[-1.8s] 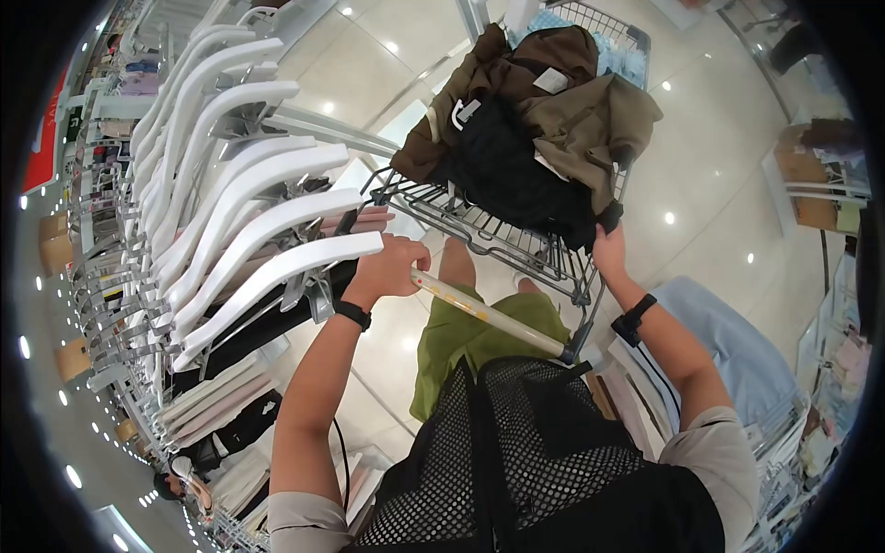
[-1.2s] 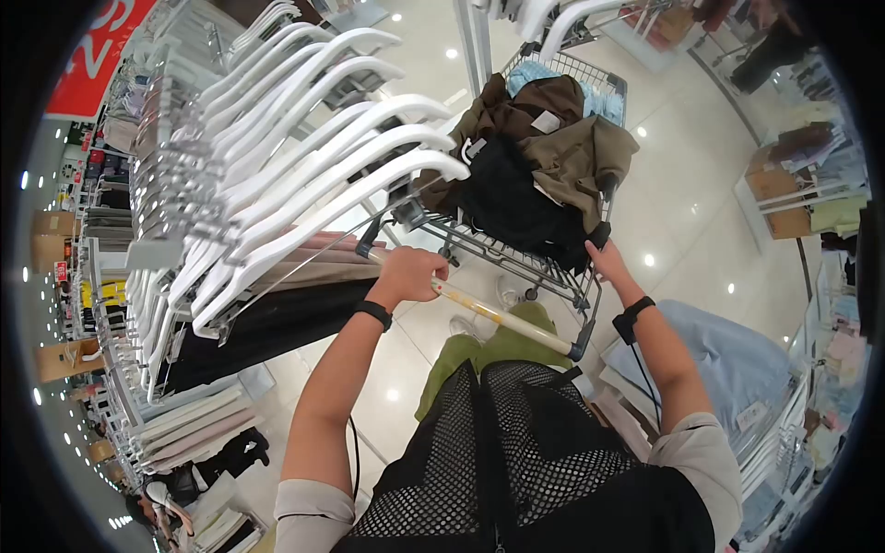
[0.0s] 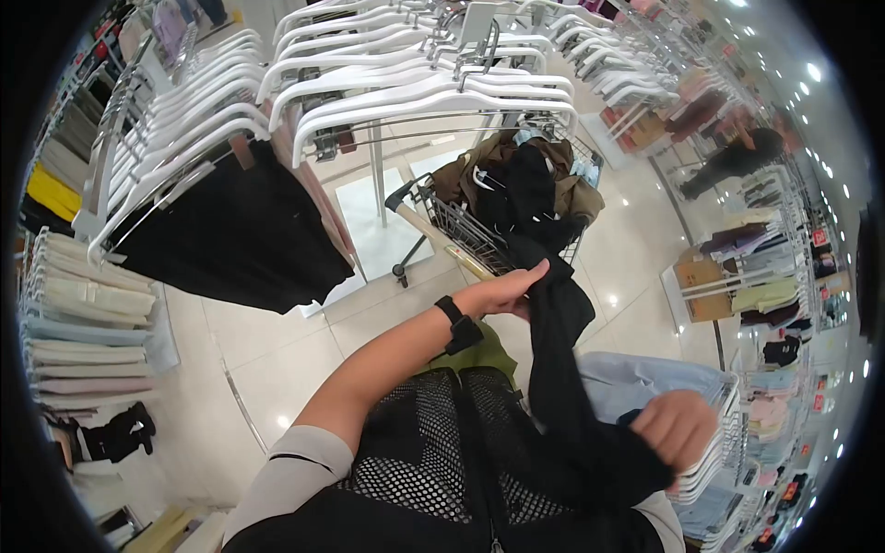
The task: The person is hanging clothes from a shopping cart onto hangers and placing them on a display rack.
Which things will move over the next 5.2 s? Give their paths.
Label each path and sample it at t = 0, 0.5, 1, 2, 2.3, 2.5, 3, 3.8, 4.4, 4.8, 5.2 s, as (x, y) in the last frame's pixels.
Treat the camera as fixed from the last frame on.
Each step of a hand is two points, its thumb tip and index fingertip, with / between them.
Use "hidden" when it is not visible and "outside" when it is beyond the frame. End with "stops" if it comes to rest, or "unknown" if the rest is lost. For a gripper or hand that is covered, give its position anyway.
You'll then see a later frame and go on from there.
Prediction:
black pants: (564, 373) (475, 334) (482, 379) (469, 349) (635, 217) (562, 233) (500, 297) stops
black pants: (521, 187) (521, 187) (521, 187) (521, 187) (521, 187) (521, 187) (521, 187) (523, 228) (579, 197) (616, 227) (619, 351)
white clip hanger: (483, 178) (483, 178) (483, 178) (483, 178) (483, 178) (483, 178) hidden hidden (664, 206) (730, 289) (641, 390)
left hand: (547, 276)/(557, 282) (475, 386)/(476, 374) (498, 454)/(507, 435) (400, 364)/(397, 343) (355, 366)/(355, 357) (349, 392)/(351, 389) (343, 396)/(346, 392) (352, 399)/(353, 395) (360, 338)/(364, 336) (420, 318)/(427, 311) (485, 330)/(468, 283)
right hand: (657, 472)/(656, 456) (511, 324)/(507, 312) (496, 381)/(464, 354) (547, 279)/(558, 281) (705, 188)/(697, 193) (583, 241)/(585, 231) (486, 218)/(490, 206) (513, 193)/(517, 182) (707, 220)/(703, 205) (767, 321)/(770, 296) (726, 344)/(724, 337)

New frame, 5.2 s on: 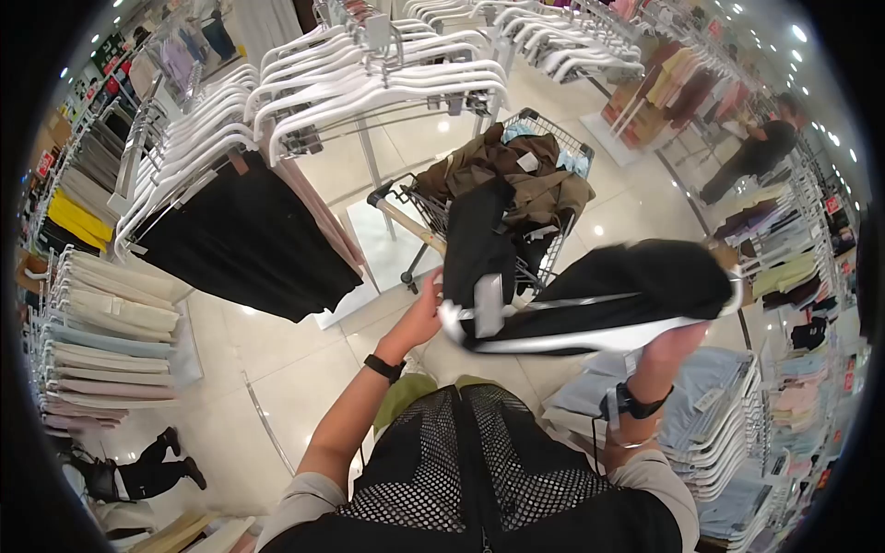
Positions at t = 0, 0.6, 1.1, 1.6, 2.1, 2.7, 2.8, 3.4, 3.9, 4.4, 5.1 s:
black pants: (567, 297) (590, 356) (206, 416) (169, 382) (216, 338) (288, 213) (297, 215) (297, 213) (222, 281) (226, 323) (284, 292)
white clip hanger: (595, 336) (571, 341) (523, 309) (401, 329) (295, 341) (368, 269) (368, 275) (402, 212) (358, 251) (352, 294) (358, 251)
left hand: (455, 304)/(437, 260) (300, 411)/(280, 391) (239, 367)/(226, 371) (183, 396)/(184, 374) (276, 334)/(281, 308) (251, 231)/(256, 229) (240, 228)/(240, 218) (254, 284)/(248, 254) (235, 293)/(235, 285) (250, 310)/(256, 302) (292, 298)/(293, 289)
right hand: (704, 282)/(698, 272) (643, 273)/(627, 267) (520, 261)/(513, 263) (316, 337)/(302, 325) (312, 340)/(310, 333) (373, 278)/(361, 263) (378, 278)/(366, 264) (406, 220)/(390, 206) (372, 250)/(356, 236) (397, 250)/(392, 247) (403, 273)/(391, 272)

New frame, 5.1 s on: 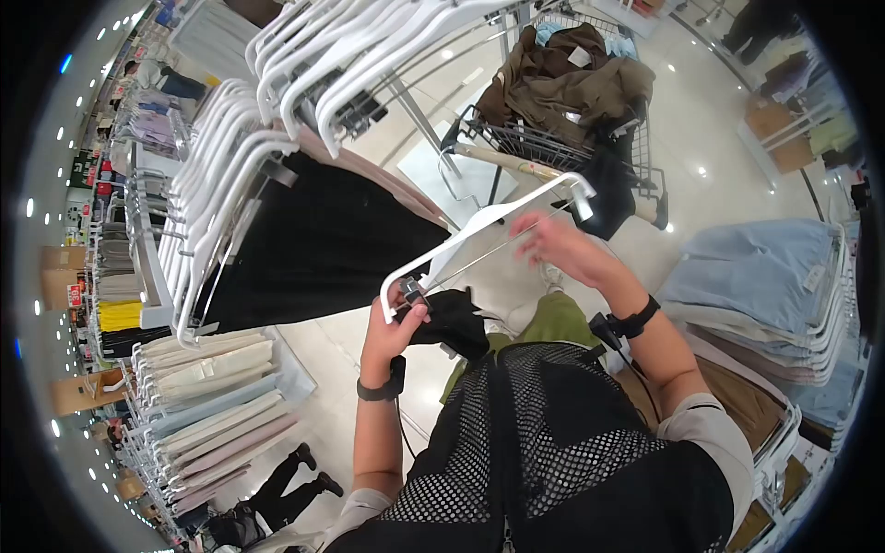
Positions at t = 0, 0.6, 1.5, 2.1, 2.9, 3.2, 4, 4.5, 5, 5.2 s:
black pants: (449, 322) (522, 266) (587, 186) (513, 252) (336, 386) (331, 399) (394, 320) (418, 288) (454, 294) (453, 312)
white clip hanger: (484, 221) (477, 218) (616, 106) (534, 195) (315, 337) (330, 342) (398, 283) (421, 244) (444, 268) (425, 293)
left hand: (424, 303)/(418, 291) (493, 243)/(488, 231) (525, 172)/(513, 150) (478, 228)/(464, 214) (303, 385)/(300, 372) (283, 410)/(277, 389) (343, 335)/(336, 314) (361, 311)/(365, 301) (418, 303)/(401, 269) (435, 311)/(421, 270)
right hand: (545, 229)/(527, 232) (506, 248)/(478, 198) (618, 116)/(617, 103) (523, 202)/(522, 185) (417, 317)/(417, 308) (346, 341)/(332, 325) (475, 269)/(475, 250) (493, 240)/(491, 233) (462, 270)/(461, 261) (445, 294)/(441, 283)

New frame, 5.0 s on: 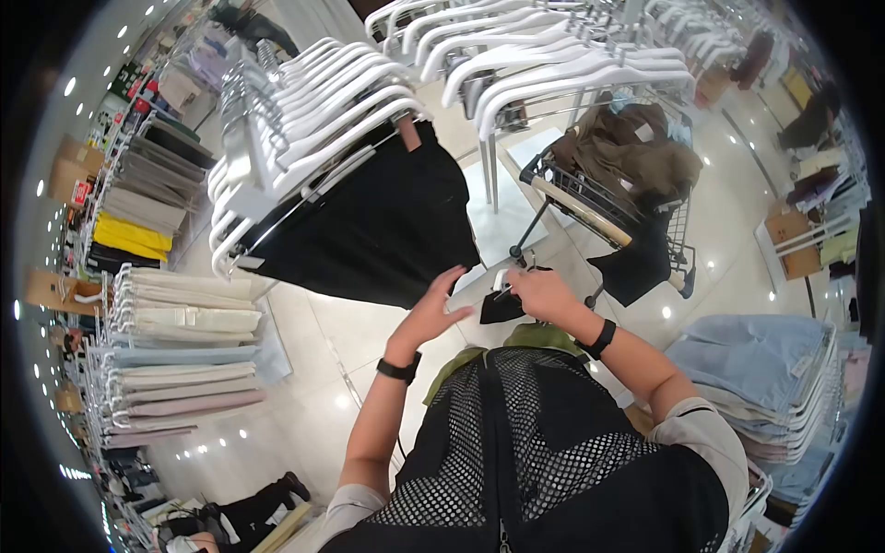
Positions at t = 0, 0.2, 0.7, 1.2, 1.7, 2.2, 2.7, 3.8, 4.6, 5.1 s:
black pants: (503, 306) (505, 320) (457, 329) (439, 338) (460, 298) (510, 236) (520, 229) (394, 301) (282, 294) (302, 297)
white clip hanger: (501, 279) (483, 296) (428, 302) (422, 313) (444, 273) (483, 225) (493, 215) (391, 270) (280, 233) (293, 250)
left hand: (470, 305)/(461, 268) (489, 315)/(488, 272) (432, 305)/(429, 290) (427, 319)/(424, 307) (446, 278)/(441, 271) (485, 231)/(477, 225) (496, 225)/(483, 211) (328, 355)/(325, 332) (209, 310)/(217, 297) (216, 318)/(237, 309)
right hand: (517, 285)/(518, 277) (500, 302)/(499, 290) (476, 332)/(476, 320) (450, 308)/(451, 302) (466, 267)/(467, 261) (506, 214)/(507, 211) (501, 206)/(500, 198) (451, 218)/(453, 201) (406, 170)/(416, 141) (397, 215)/(396, 199)

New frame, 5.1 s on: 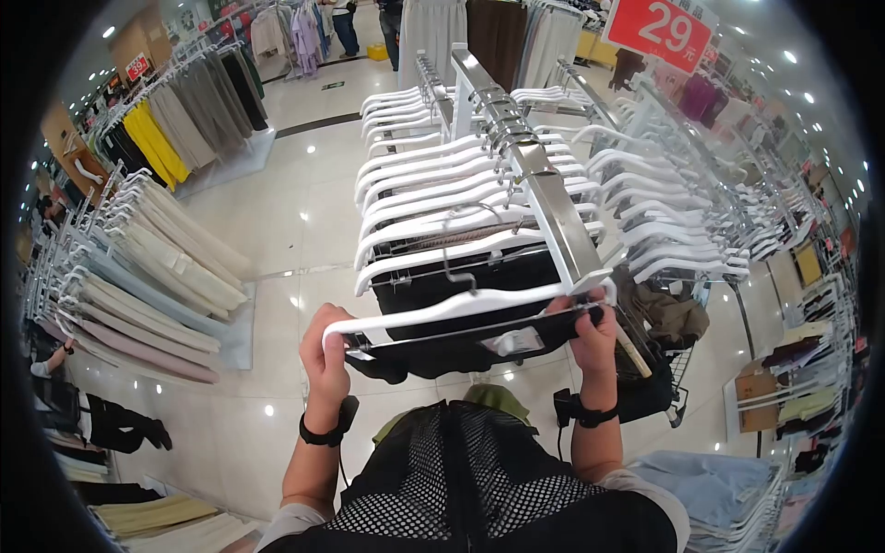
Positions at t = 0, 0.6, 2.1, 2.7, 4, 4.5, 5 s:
black pants: (463, 348) (462, 374) (473, 328) (475, 316) (440, 350) (419, 371) (409, 384)
white clip hanger: (473, 300) (446, 377) (495, 331) (483, 259) (540, 263) stops
left hand: (336, 327)/(355, 324) (431, 405)/(443, 391) (454, 383)/(489, 340) (394, 313)/(356, 279) (393, 406)/(386, 383) (380, 407)/(376, 396) (393, 422)/(387, 410)
right hand: (576, 312)/(565, 294) (496, 350)/(498, 330) (622, 299)/(616, 297) (606, 247)/(600, 243) (540, 353)/(534, 342) (544, 372)/(540, 366) (539, 386)/(544, 377)

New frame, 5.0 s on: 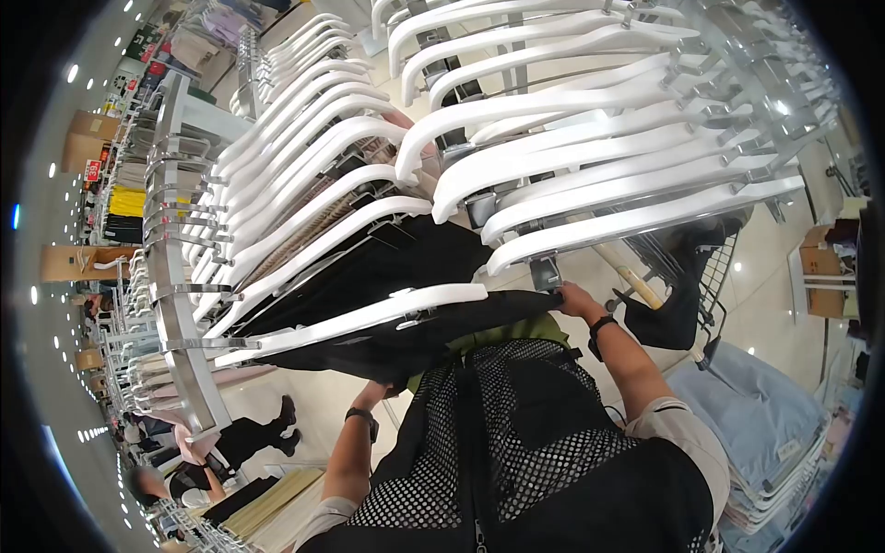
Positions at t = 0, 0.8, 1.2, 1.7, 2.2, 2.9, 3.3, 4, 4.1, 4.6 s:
black pants: (408, 339) (416, 324) (421, 325) (432, 327) (433, 305) (470, 311) (502, 272) (489, 250) (482, 250) (465, 273)
left hand: (402, 379)/(398, 365) (401, 406)/(396, 388) (405, 404)/(401, 393) (407, 421)/(402, 401) (381, 392)/(377, 381) (411, 382)/(413, 391) (423, 409)/(413, 397) (425, 404)/(419, 396) (426, 409)/(421, 401) (429, 413)/(427, 422)
right hand: (549, 307)/(555, 293) (593, 308)/(595, 299) (598, 297)/(601, 292) (601, 310)/(606, 305) (596, 321)/(598, 316) (603, 355)/(609, 356) (614, 377)/(618, 377) (574, 327)/(579, 326) (562, 326)/(567, 323) (611, 337)/(612, 334)

